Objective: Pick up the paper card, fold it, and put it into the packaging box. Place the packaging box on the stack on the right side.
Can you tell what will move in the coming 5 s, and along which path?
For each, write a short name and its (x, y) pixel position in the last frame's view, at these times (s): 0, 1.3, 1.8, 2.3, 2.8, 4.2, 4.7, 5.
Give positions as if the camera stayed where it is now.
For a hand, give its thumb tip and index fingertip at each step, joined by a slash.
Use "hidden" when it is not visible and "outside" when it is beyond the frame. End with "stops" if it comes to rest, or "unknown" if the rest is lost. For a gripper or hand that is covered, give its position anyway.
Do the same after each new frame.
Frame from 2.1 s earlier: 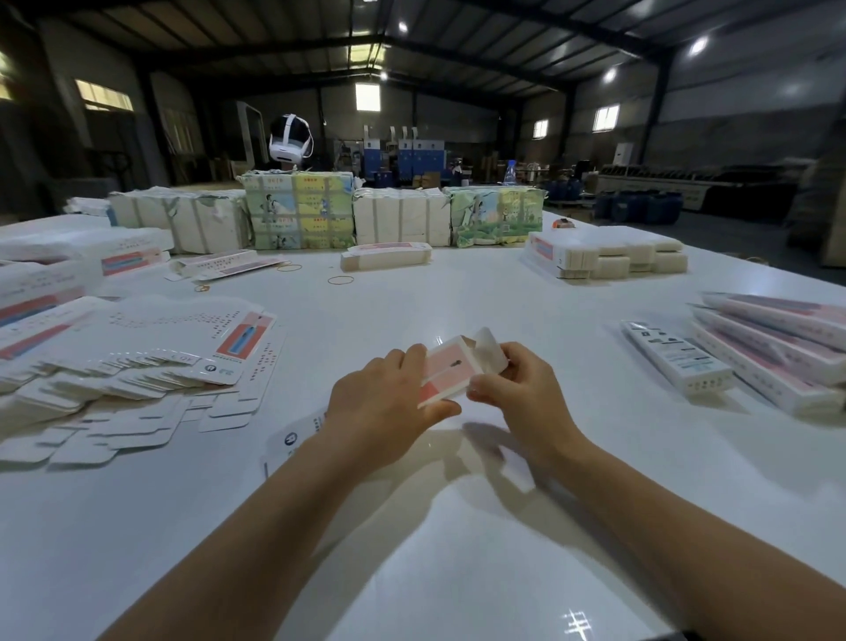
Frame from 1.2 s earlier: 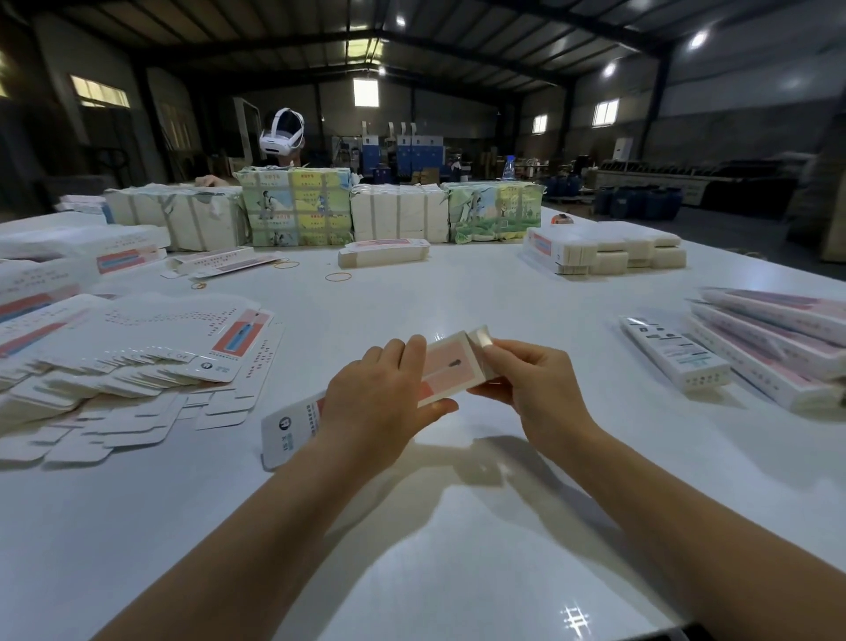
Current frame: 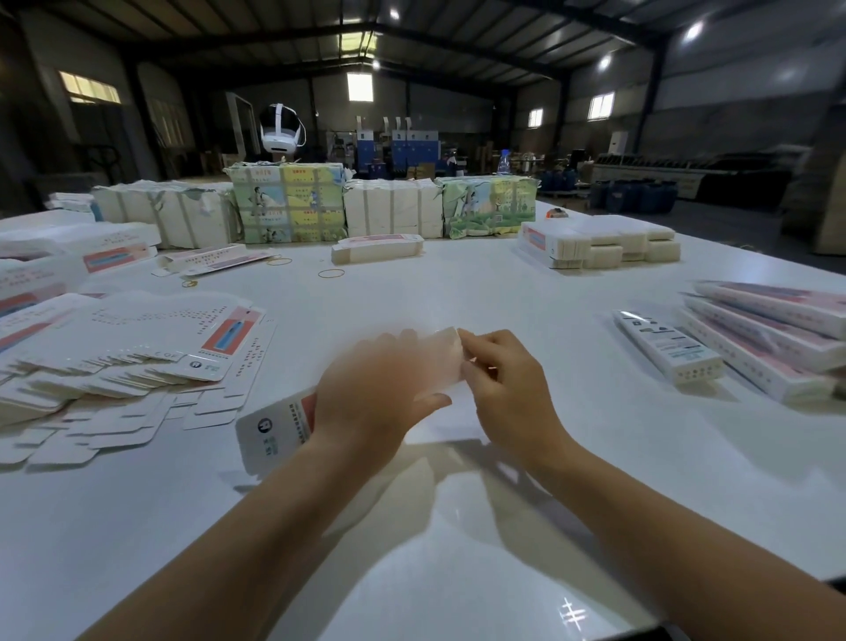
white and pink packaging box: (357, 397) (350, 402) (691, 204) hidden hidden hidden hidden hidden
white and pink packaging box: (211, 338) (211, 338) (211, 338) (211, 338) (211, 338) (388, 403) (383, 389) (385, 384)
left hand: (441, 411)/(397, 352) (416, 445)/(412, 382) unknown
right hand: (467, 357)/(448, 339) (429, 422)/(414, 347) (749, 222)/(736, 205) (804, 232)/(797, 215) (415, 393)/(405, 398) (456, 353)/(467, 366) (450, 327)/(422, 345) (442, 344)/(415, 340)

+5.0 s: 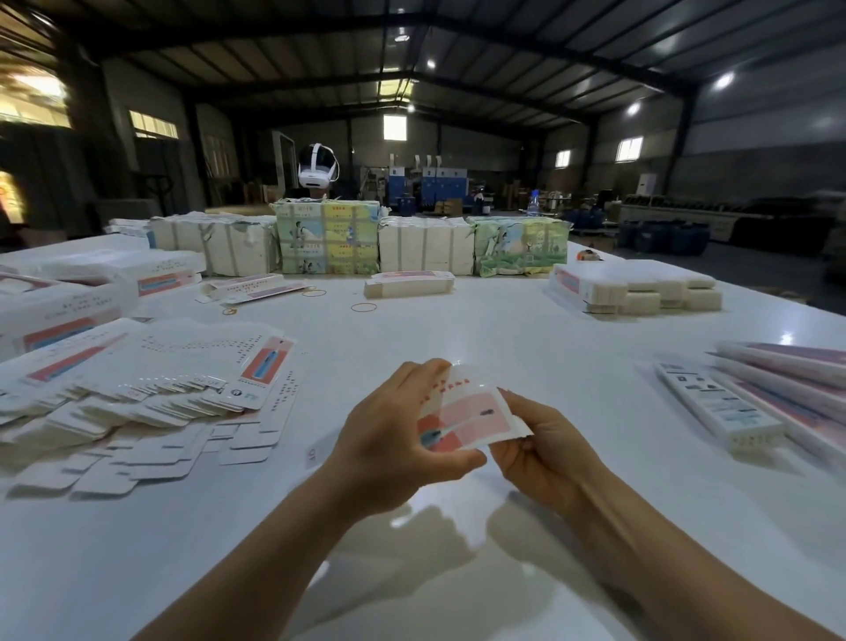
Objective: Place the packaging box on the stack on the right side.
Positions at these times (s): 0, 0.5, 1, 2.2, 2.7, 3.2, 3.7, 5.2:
white and pink packaging box: (420, 426) (408, 439) (394, 435) (382, 430) (404, 435) (390, 450) (369, 453) (367, 454)
left hand: (486, 454)/(463, 356) (472, 494)/(465, 378) (458, 468)/(456, 401) (446, 438)/(438, 392) (473, 423)/(449, 384) (470, 445)/(443, 381) (464, 432)/(433, 363) (471, 454)/(439, 377)
right hand: (488, 394)/(460, 388) (492, 436)/(451, 410) (493, 447)/(473, 421) (453, 417)/(445, 402) (475, 410)/(467, 360) (462, 416)/(465, 397) (469, 389)/(449, 411) (483, 400)/(468, 389)

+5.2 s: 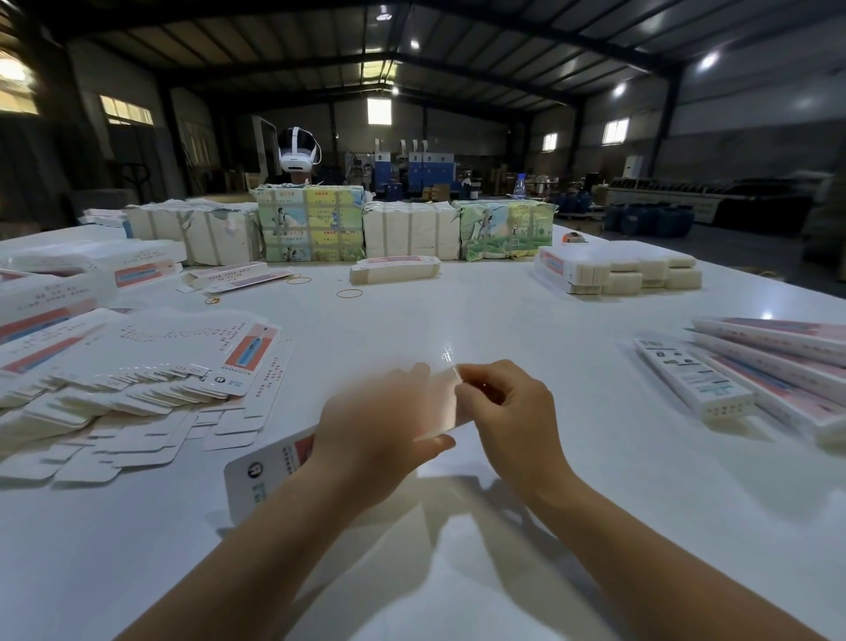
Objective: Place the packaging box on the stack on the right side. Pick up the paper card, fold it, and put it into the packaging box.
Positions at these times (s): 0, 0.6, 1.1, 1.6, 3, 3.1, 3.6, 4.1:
white and pink packaging box: (352, 440) (329, 445) (706, 229) hidden hidden hidden hidden hidden
white and pink packaging box: (230, 354) (230, 354) (230, 354) (230, 354) (233, 352) (295, 329) (444, 411) (445, 431)
left hand: (452, 437)/(420, 362) (426, 473)/(417, 402) unknown
right hand: (463, 383)/(448, 373) (417, 453)/(408, 372) (729, 243)/(759, 226) outside (437, 472)/(423, 447) (423, 442)/(414, 413) (454, 385)/(433, 401) (476, 401)/(445, 363)

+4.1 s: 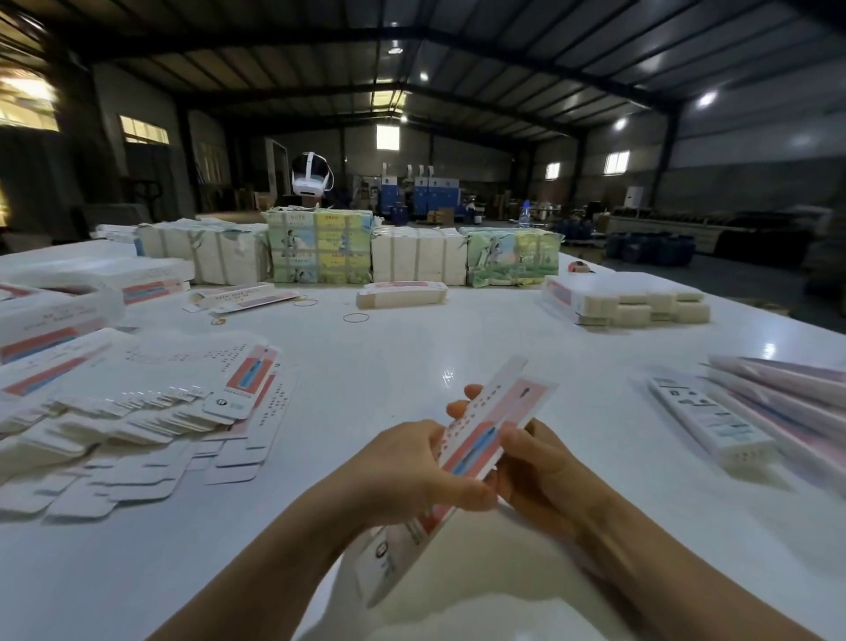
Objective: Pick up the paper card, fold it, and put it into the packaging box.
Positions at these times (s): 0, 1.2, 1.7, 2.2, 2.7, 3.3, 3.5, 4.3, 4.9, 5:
white and pink packaging box: (456, 465) (422, 445) (407, 444) (429, 455) (402, 444) (403, 453) (408, 458) (404, 469) (394, 468) (396, 468)
left hand: (496, 489)/(472, 440) (477, 499)/(473, 386) (452, 453)/(446, 409) (463, 407)/(419, 431) (463, 442)/(435, 382) (480, 434)/(436, 397) (491, 449)/(450, 403) (494, 460)/(449, 387) (484, 460)/(429, 403) (493, 452)/(443, 383)
right hand: (497, 441)/(460, 396) (490, 444)/(463, 438) (501, 435)/(482, 445) (473, 439)/(474, 433) (495, 407)/(525, 375) (500, 408)/(485, 400) (510, 422)/(505, 379) (497, 422)/(486, 417) (497, 412)/(478, 413) (501, 409)/(482, 407)

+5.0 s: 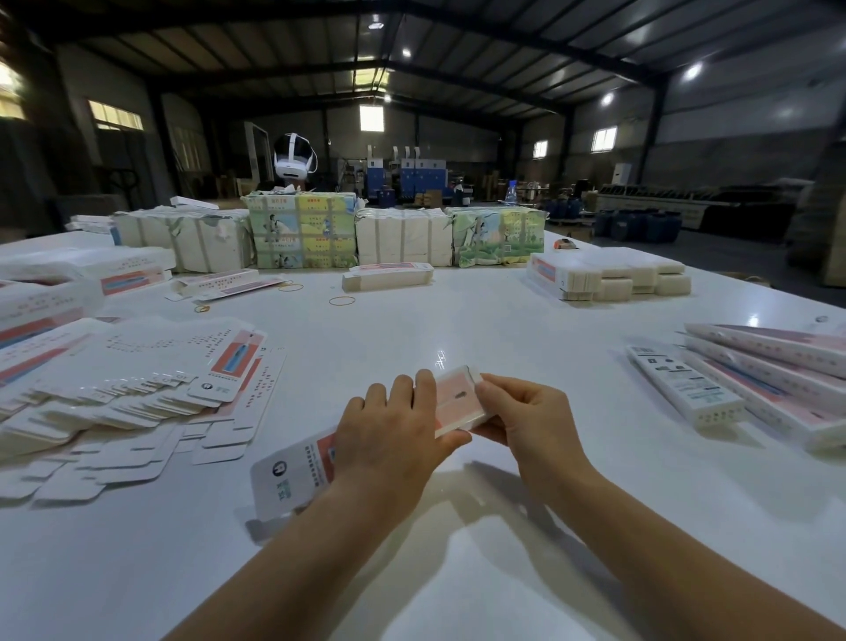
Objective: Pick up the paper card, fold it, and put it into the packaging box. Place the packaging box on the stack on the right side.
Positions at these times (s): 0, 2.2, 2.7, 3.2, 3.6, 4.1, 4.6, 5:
white and pink packaging box: (373, 440) (450, 407) outside outside hidden hidden hidden hidden
white and pink packaging box: (215, 361) (215, 361) (215, 361) (215, 361) (215, 361) (215, 361) (197, 356) (276, 324)
right hand: (477, 382)/(457, 380) (455, 424)/(453, 362) outside (586, 304)/(566, 292) (455, 431)/(451, 445) (454, 466)/(440, 442) (462, 474)/(446, 444) (444, 463)/(435, 439)

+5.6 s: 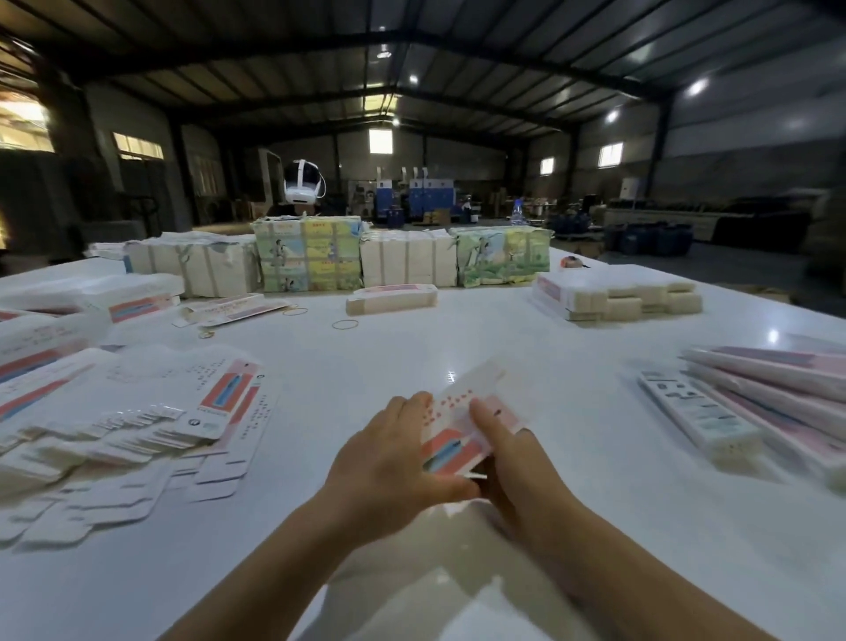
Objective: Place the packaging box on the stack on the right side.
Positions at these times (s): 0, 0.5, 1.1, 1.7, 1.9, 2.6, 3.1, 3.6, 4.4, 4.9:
white and pink packaging box: (443, 436) (418, 436) (396, 452) (378, 448) (361, 439) (378, 467) (378, 469) (371, 482) (361, 475) (353, 470)
left hand: (483, 480)/(450, 402) (446, 490)/(441, 391) (442, 500)/(445, 398) (432, 465)/(423, 406) (420, 450)/(403, 394) (437, 482)/(430, 423) (451, 466)/(427, 399) (461, 461)/(437, 390) (436, 487)/(419, 418) (424, 489)/(410, 417)
right hand: (468, 396)/(451, 408) (497, 404)/(446, 391) (478, 445)/(456, 419) (482, 426)/(467, 420) (503, 409)/(501, 408) (466, 443)/(471, 398) (454, 430)/(483, 369) (466, 434)/(452, 436) (467, 424)/(440, 420) (471, 443)/(449, 425)

